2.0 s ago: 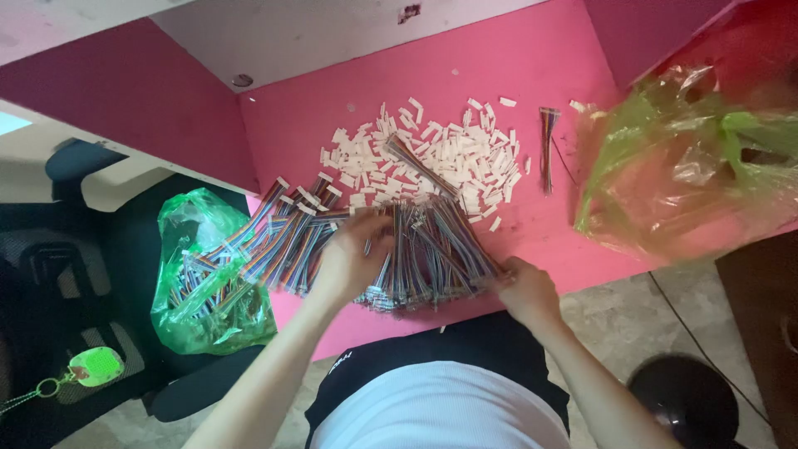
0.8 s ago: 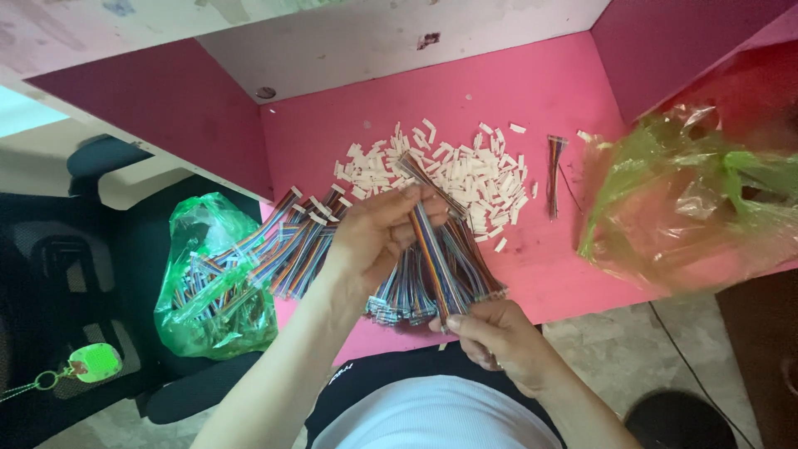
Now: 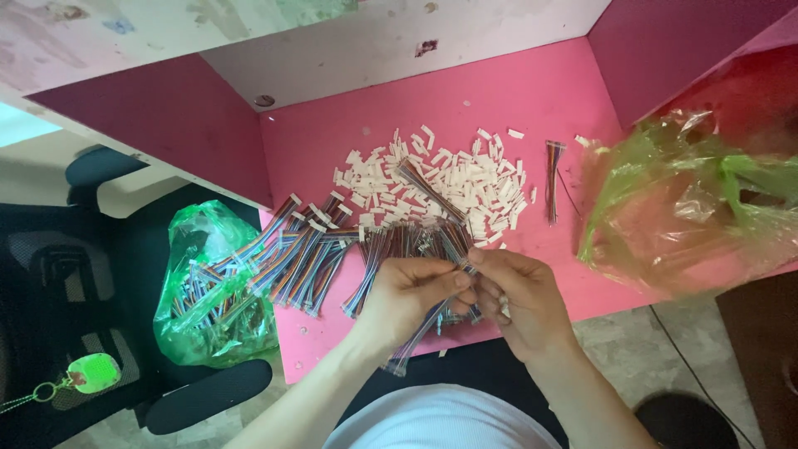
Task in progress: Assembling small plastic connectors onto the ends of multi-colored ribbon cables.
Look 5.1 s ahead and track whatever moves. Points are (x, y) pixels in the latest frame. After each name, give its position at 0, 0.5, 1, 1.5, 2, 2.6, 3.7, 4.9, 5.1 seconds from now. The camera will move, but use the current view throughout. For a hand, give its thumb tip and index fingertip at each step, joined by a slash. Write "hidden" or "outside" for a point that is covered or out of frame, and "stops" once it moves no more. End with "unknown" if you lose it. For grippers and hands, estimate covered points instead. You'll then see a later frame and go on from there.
multi-colored ribbon cable: (428, 319) (421, 324) (417, 312) (421, 343) (414, 341) (398, 322) (399, 316) (413, 321) (426, 322)
handful of white plastic connectors: (504, 306) (505, 307) (501, 302) (497, 306) (505, 321) (522, 322) (530, 324) (512, 299) (501, 301)
small white plastic connector: hidden hidden hidden (475, 285) (476, 308) (473, 301) (472, 296) (467, 297) (462, 299)
left hand: (461, 279)/(470, 279) (464, 284)/(473, 287) (450, 275)/(462, 273) (460, 319)/(470, 324) (461, 317)/(467, 327) (455, 310)/(454, 321) (458, 305)/(457, 316) (451, 310)/(447, 330) (449, 309)/(440, 326)
right hand: (482, 255)/(477, 273) (480, 257)/(472, 272) (495, 275)/(475, 269) (488, 278)/(471, 275) (474, 289)/(457, 281) (487, 297)/(471, 292) (487, 292)/(472, 288) (475, 303)/(469, 294) (468, 308)/(461, 298)

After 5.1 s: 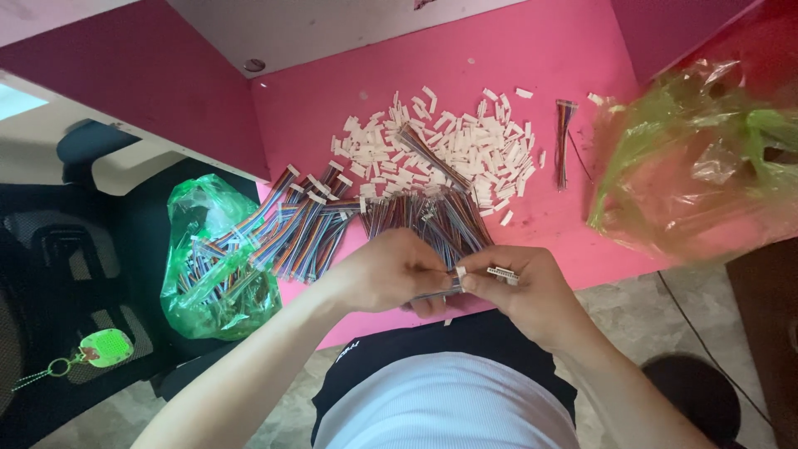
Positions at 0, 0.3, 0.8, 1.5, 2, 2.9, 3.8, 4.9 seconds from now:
multi-colored ribbon cable: (424, 296) (438, 268) (430, 264) hidden hidden hidden hidden hidden
multi-colored ribbon cable: hidden hidden hidden (481, 233) (472, 202) (426, 293) (421, 305) (407, 312)
handful of white plastic connectors: (503, 273) (511, 263) (496, 261) (504, 287) (510, 306) (513, 280) (505, 280) (501, 280)
small white plastic connector: (461, 272) (469, 260) (452, 256) hidden hidden hidden hidden hidden
left hand: (447, 282)/(438, 300) (463, 274)/(454, 289) (448, 267)/(438, 286) (413, 245)/(411, 231) (466, 248)/(467, 258) (459, 245)/(469, 248) (462, 259)/(475, 266) (450, 283)/(460, 290)
right hand: (467, 280)/(461, 270) (479, 267)/(474, 260) (462, 264)/(457, 256) (498, 267)/(506, 264) (490, 271)/(475, 284) (499, 230)/(485, 263) (487, 225)/(476, 253) (495, 252)/(458, 243)

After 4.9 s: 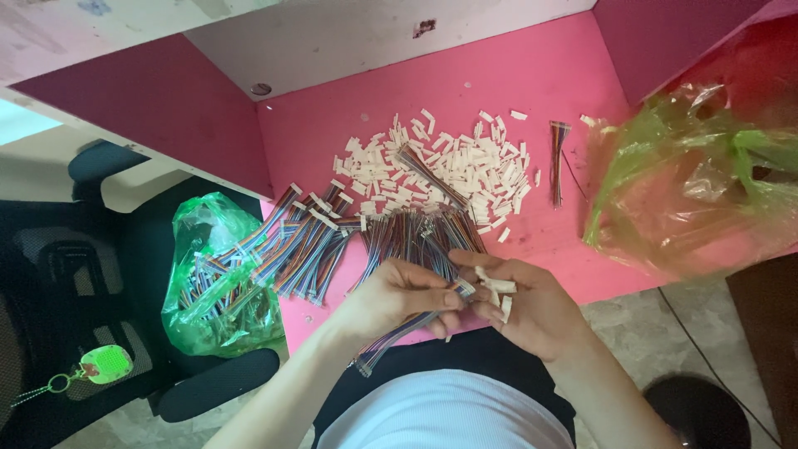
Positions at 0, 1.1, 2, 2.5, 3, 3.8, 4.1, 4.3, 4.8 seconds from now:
multi-colored ribbon cable: (409, 327) (394, 326) (387, 317) (387, 311) (389, 311) (397, 306) (398, 308) (403, 308) (416, 298)
handful of white plastic connectors: (500, 294) (510, 318) (517, 313) (508, 288) (500, 290) (506, 284) (508, 275) (504, 274) (500, 274)
small white plastic connector: (481, 274) (467, 299) (465, 293) (465, 292) (460, 286) (464, 280) (465, 269) stops
right hand: (494, 266)/(457, 258) (480, 292)/(467, 296) (480, 288)/(465, 284) (475, 291)/(465, 285) (466, 292)/(460, 281) (470, 286)/(463, 276) (473, 276)/(466, 269) stops

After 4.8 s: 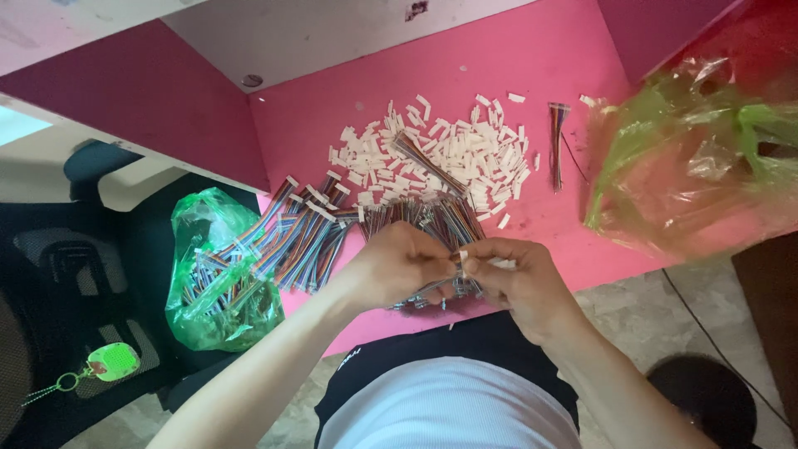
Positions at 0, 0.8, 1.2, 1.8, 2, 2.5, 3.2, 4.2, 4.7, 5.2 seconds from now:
multi-colored ribbon cable: (418, 289) (426, 263) (304, 237) hidden hidden hidden hidden hidden hidden hidden
multi-colored ribbon cable: hidden hidden (485, 236) (473, 235) (466, 224) (451, 225) (426, 302) (412, 305) (414, 310) (407, 312)
handful of white plastic connectors: (503, 263) (503, 275) (502, 287) (501, 305) (500, 310) (498, 287) (512, 273) (499, 276) (498, 290) (497, 301)
left hand: (449, 272)/(450, 286) (451, 266)/(447, 285) (323, 217)/(320, 212) (467, 266)/(483, 262) (470, 252)/(478, 252) (453, 234)/(465, 241) (459, 262)/(470, 266) (448, 271)/(460, 276) (449, 283)/(462, 287) (454, 295)/(459, 305)
right hand: (469, 263)/(461, 259) (472, 258)/(460, 254) (510, 263)/(519, 262) (498, 274)/(492, 289) (485, 272)/(474, 283) (461, 290)/(455, 296) (490, 222)/(494, 265) (492, 252)/(480, 253) (487, 270)/(472, 255) (477, 276)/(457, 272)

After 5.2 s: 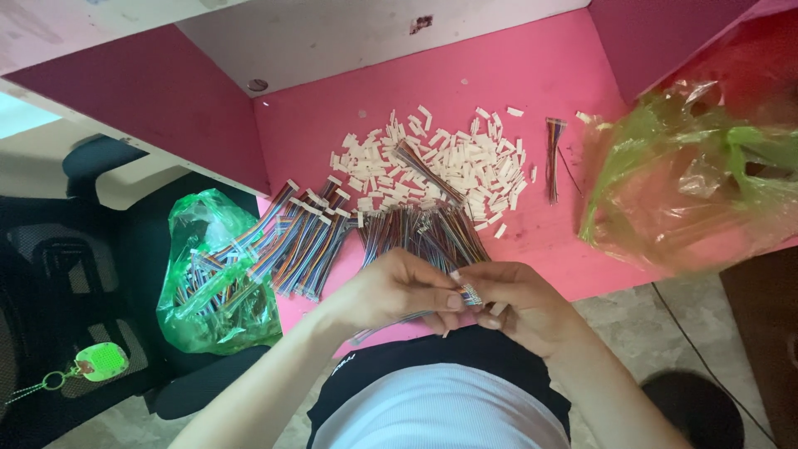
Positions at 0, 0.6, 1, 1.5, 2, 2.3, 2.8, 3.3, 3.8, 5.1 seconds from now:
multi-colored ribbon cable: (409, 317) (390, 310) (390, 305) (390, 307) (399, 308) (408, 303) (436, 275) (437, 273) (311, 234) hidden
handful of white plastic connectors: (496, 308) (506, 306) (512, 305) (502, 281) (500, 284) (504, 279) (501, 276) hidden hidden hidden
small white plastic connector: (464, 286) (466, 287) (465, 284) (462, 285) (465, 284) (467, 277) (466, 270) (462, 265) hidden hidden
left hand: (455, 301)/(460, 311) (446, 298)/(443, 308) (446, 294)/(443, 305) (448, 296)/(444, 308) (456, 295)/(453, 305) (448, 289)/(448, 305) (456, 280)/(448, 299) (450, 281)/(437, 285) (338, 214)/(332, 212) (464, 271)/(482, 275)
right hand: (477, 282)/(458, 279) (480, 282)/(464, 280) (478, 280)/(462, 276) (471, 289)/(463, 280) (473, 288)/(466, 282) (475, 285)/(468, 277) (477, 277)/(470, 268) (472, 271)/(463, 264) (490, 279)/(501, 273) (502, 276)/(499, 294)

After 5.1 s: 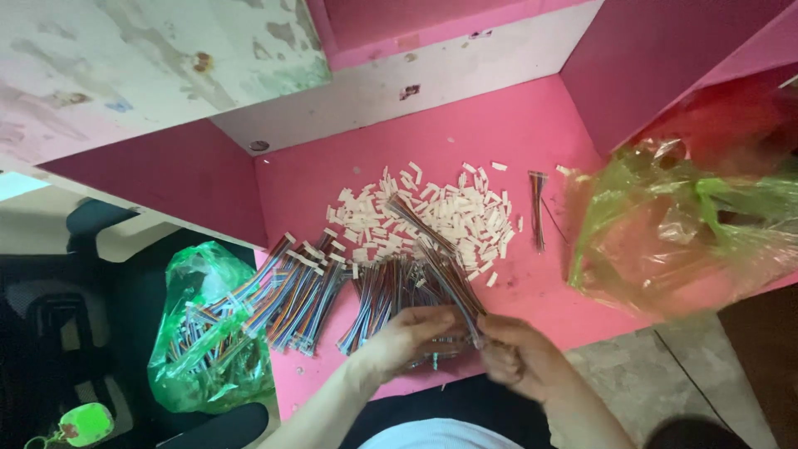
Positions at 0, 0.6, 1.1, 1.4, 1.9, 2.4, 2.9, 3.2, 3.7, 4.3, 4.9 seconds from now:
multi-colored ribbon cable: (453, 291) (445, 262) (420, 340) (424, 353) (414, 358) (407, 348) (409, 350) (408, 351) (405, 365) (392, 358) (387, 354)
handful of white plastic connectors: hidden hidden (505, 340) (499, 322) hidden hidden hidden (494, 327) (494, 349) (504, 352) (506, 349)
left hand: (452, 318)/(469, 321) (457, 315)/(470, 314) (445, 284)/(453, 286) (457, 312)/(463, 318) (455, 315)/(463, 320) (444, 307)/(452, 316) (445, 307)/(454, 313) (443, 308)/(453, 314) (446, 336)/(455, 344) (440, 344)/(443, 354) (444, 340)/(438, 353)
right hand: (489, 322)/(487, 340) (461, 323)/(465, 343) (486, 299)/(465, 306) (477, 279)/(486, 311) (465, 292)/(449, 299) (467, 296)/(454, 310) (471, 294)/(464, 308) (500, 297)/(457, 283) (475, 330)/(457, 317) (477, 333)/(465, 328) (474, 328)/(457, 316)

